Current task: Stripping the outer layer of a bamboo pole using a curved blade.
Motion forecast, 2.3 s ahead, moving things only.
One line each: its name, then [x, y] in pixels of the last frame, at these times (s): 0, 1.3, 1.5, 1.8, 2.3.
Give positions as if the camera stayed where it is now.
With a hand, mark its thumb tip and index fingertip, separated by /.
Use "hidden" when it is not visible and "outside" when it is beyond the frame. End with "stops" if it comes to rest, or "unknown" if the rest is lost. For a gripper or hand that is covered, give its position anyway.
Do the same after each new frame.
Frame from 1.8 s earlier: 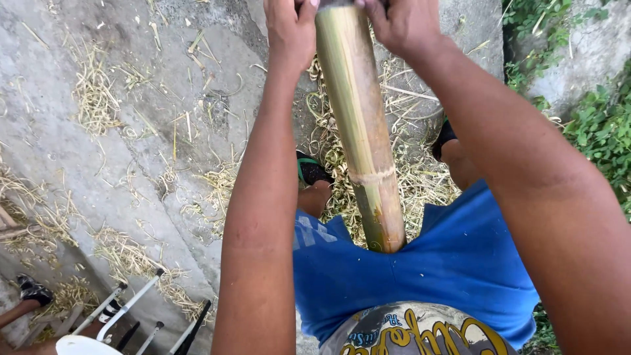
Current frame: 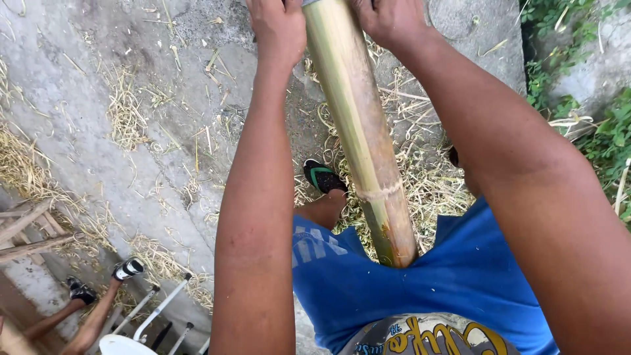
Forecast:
curved metal blade: [314, 2] [365, 196] [363, 192] [346, 87] [321, 17]
left hand: outside [350, 194]/[342, 195] [345, 194]/[337, 197] [325, 88]/[314, 91] [298, 14]/[286, 17]

